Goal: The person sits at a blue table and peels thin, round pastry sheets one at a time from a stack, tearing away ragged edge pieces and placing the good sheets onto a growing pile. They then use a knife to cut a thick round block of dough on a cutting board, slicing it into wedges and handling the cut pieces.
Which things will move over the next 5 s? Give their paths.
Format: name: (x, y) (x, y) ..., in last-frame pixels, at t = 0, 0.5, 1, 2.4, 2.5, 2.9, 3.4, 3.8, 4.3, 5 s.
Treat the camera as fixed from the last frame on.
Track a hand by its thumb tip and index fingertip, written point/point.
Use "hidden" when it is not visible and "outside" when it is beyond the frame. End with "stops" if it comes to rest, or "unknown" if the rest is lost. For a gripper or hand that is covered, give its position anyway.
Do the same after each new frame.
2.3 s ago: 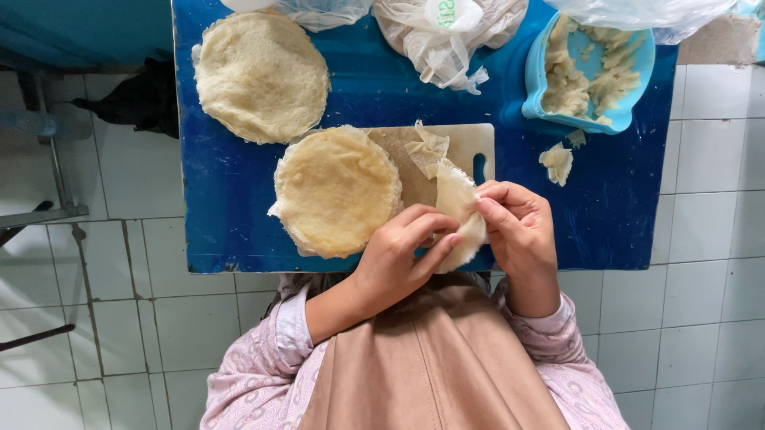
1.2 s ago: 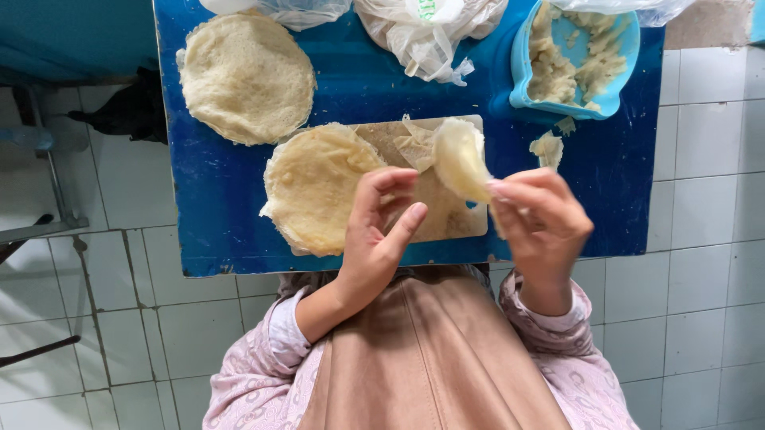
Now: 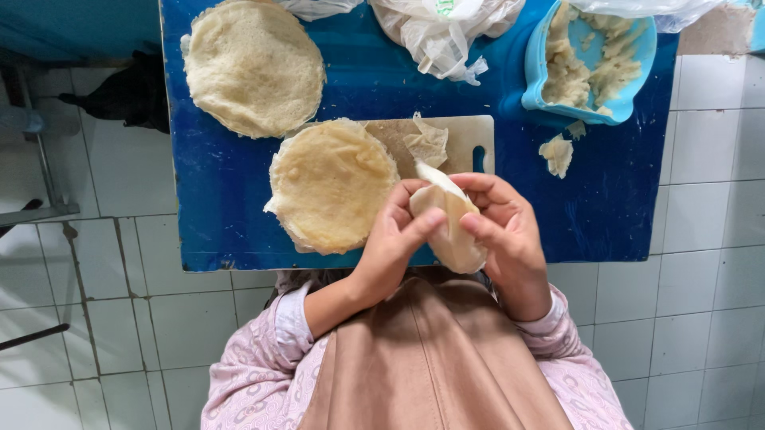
thin round pastry sheet: (449, 222) (489, 199) (463, 158) (467, 151) (467, 153) (429, 215) (345, 195) (336, 197) (335, 195) (332, 189)
thin round pastry sheet: hidden (388, 228) (335, 187) (326, 179) (326, 179) (326, 179) hidden hidden hidden hidden
left hand: (433, 215)/(435, 199) (359, 204)/(362, 195) (345, 228)/(343, 213) (371, 259)/(368, 244) (399, 238)/(396, 209) (406, 213)/(419, 201) (315, 181)/(316, 177) (317, 179)/(309, 176) (304, 183)/(298, 177) (239, 136)/(229, 133)
right hand: (469, 217)/(460, 189) (540, 172)/(524, 158) (421, 196)/(420, 159) (454, 196)/(462, 179) (461, 190)/(469, 180) (458, 190)/(447, 184) (374, 151)/(376, 150) (378, 169)/(373, 139) (386, 167)/(376, 143) (281, 129)/(280, 98)

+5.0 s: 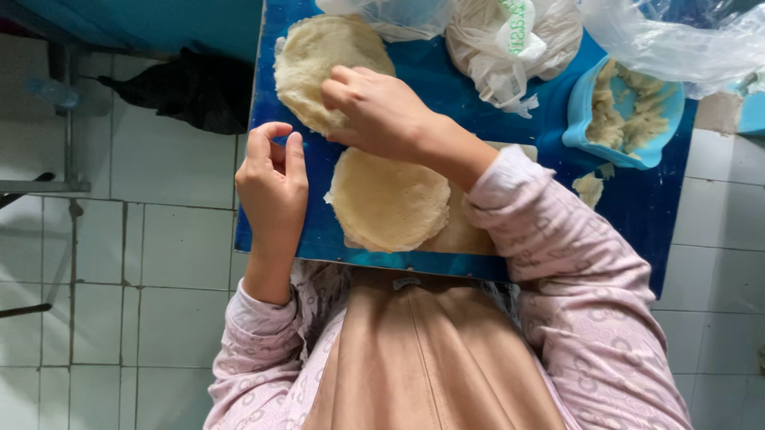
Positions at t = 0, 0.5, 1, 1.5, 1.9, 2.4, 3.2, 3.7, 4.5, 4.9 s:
stack of round pastry sheets: (331, 72) (423, 70) (517, 191) (482, 186) (496, 193) (496, 192) (500, 200) (525, 208) (569, 198) (569, 198)
thin round pastry sheet: hidden hidden hidden hidden hidden hidden hidden (464, 206) (454, 188) (474, 196)
left hand: (295, 134)/(287, 130) (359, 167)/(346, 151) (497, 250)/(496, 186) (452, 195)/(450, 166) (456, 209)/(464, 168) (471, 222)/(473, 215) (476, 222)/(480, 201) (430, 192)/(445, 185) (428, 198)/(442, 170) (453, 219)/(453, 180)
right hand: (333, 134)/(338, 106) (461, 55)/(457, 44) (544, 191)/(530, 180) (447, 240)/(470, 212) (474, 231)/(491, 212) (505, 226)/(507, 221) (504, 215)/(510, 209) (568, 196)/(561, 187) (480, 233)/(502, 215) (500, 217)/(502, 214)

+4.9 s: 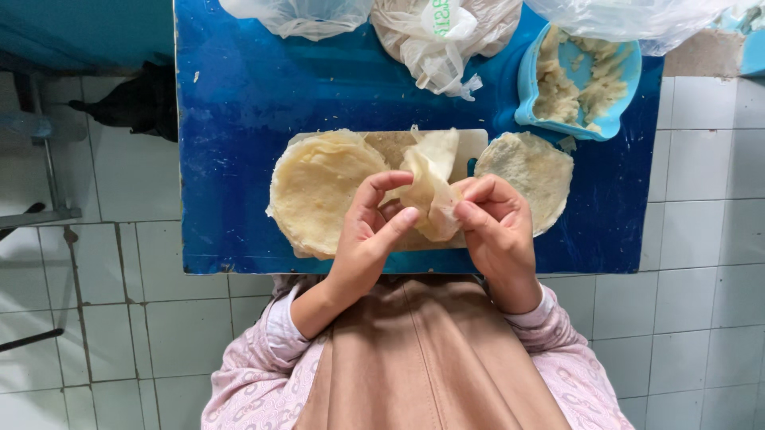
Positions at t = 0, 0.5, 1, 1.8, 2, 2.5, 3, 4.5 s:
thin round pastry sheet: (430, 189) (472, 186) (633, 200) (352, 210) (350, 207) (349, 190) (341, 192) hidden
thin round pastry sheet: hidden (372, 192) (425, 198) (443, 196) (443, 196) (443, 196) (446, 181) (326, 192)
left hand: (414, 214)/(411, 172) (349, 186)/(335, 146) (426, 195)/(419, 146) (317, 196)/(319, 185) (318, 177)/(313, 167) (311, 158)/(300, 142) (340, 194)/(329, 178) (309, 240)/(324, 229)
right hand: (463, 206)/(465, 202) (540, 184)/(540, 158) (702, 212)/(708, 204) (384, 178)/(378, 173) (381, 164)/(379, 159) (375, 148)/(378, 141) (439, 231)/(443, 224) (400, 214)/(379, 204)

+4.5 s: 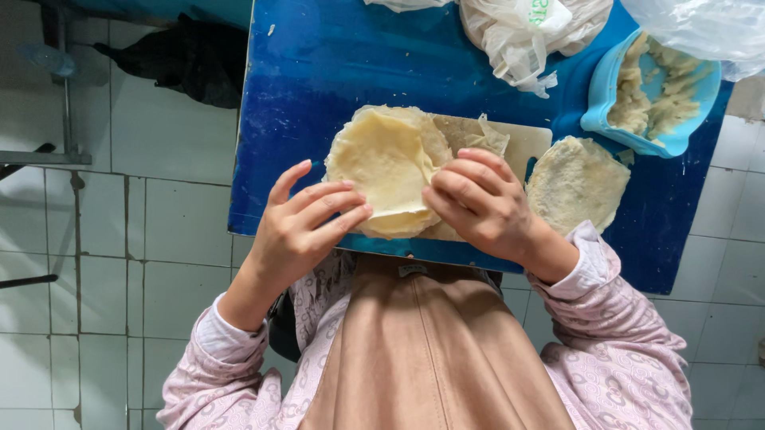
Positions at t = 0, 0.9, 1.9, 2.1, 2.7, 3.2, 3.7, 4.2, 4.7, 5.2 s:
stack of round pastry sheets: (576, 185) (576, 185) (576, 185) (573, 185) (494, 197) (494, 188) (490, 191) (494, 195) (497, 209) (499, 220)
left hand: (346, 217)/(365, 208) (414, 183)/(376, 120) (416, 198)/(378, 127) (405, 205)/(380, 139) (482, 237)/(476, 211) (459, 229)/(468, 211) (447, 227)/(457, 221) (471, 242)/(471, 243) (474, 239)/(466, 234) (466, 229)/(478, 224)
right hand: (442, 204)/(425, 190) (419, 149)/(420, 136) (476, 172)/(490, 166) (503, 222)/(532, 199) (504, 204)/(499, 197) (464, 235)/(476, 222) (474, 231)/(487, 224) (490, 232)/(490, 232) (506, 236)/(500, 238) (503, 218)/(480, 195)

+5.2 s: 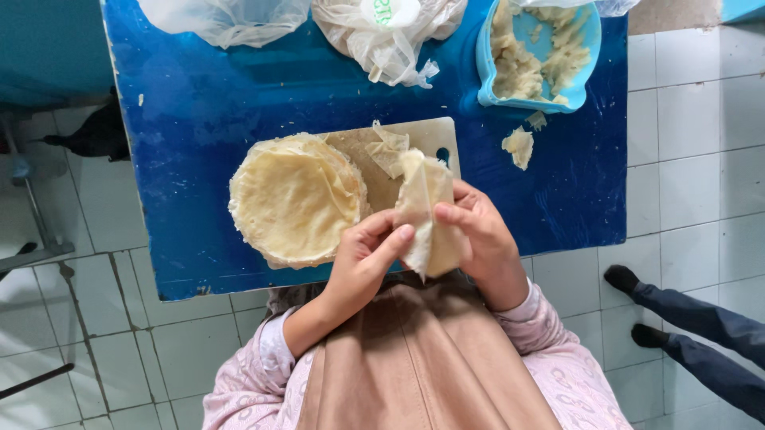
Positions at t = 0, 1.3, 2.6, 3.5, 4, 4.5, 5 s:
stack of round pastry sheets: (428, 217) (446, 156) (449, 165) (434, 215) (437, 185) (433, 191) (434, 200)
thin round pastry sheet: hidden (266, 137) (298, 200) stops
left hand: (409, 230)/(423, 221) (260, 190)/(259, 173) (392, 210)/(397, 177) (399, 217)/(416, 192) (427, 241)/(446, 207) (420, 231)/(427, 225) (425, 232)/(422, 226)
right hand: (442, 211)/(419, 192) (345, 165)/(328, 159) (447, 215)/(452, 211) (442, 262)/(441, 254) (457, 220)/(461, 203) (442, 224)/(443, 209) (436, 244)/(437, 225)

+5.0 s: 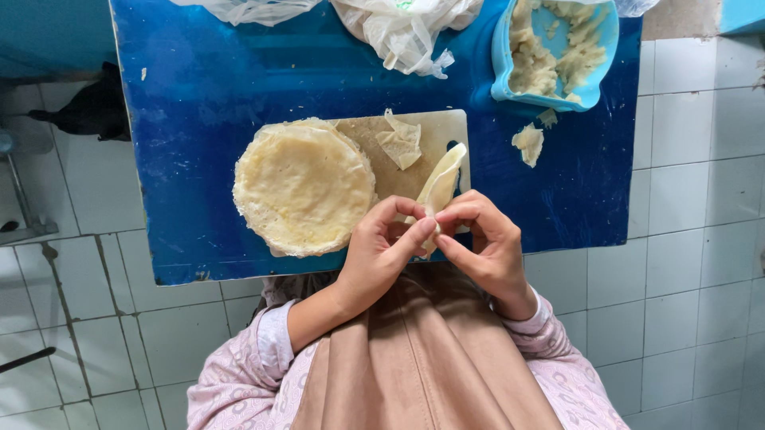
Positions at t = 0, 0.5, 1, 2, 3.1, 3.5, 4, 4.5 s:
stack of round pastry sheets: (439, 193) (442, 197) (443, 197) (448, 196) (448, 200) (446, 204) (457, 203) (448, 213)
left hand: (428, 225)/(426, 219) (435, 230)/(431, 222) (433, 231)/(433, 225) (439, 239)/(432, 226) (434, 238)/(435, 235) (426, 233)/(432, 234) (442, 237)/(439, 213) (430, 216)/(437, 197)
right hand: (438, 238)/(441, 219) (454, 226)/(448, 224) (448, 228)/(446, 229) (451, 229)/(448, 226) (452, 236)/(450, 240) (452, 235)/(454, 231) (473, 224)/(489, 220) (478, 229)/(478, 216)

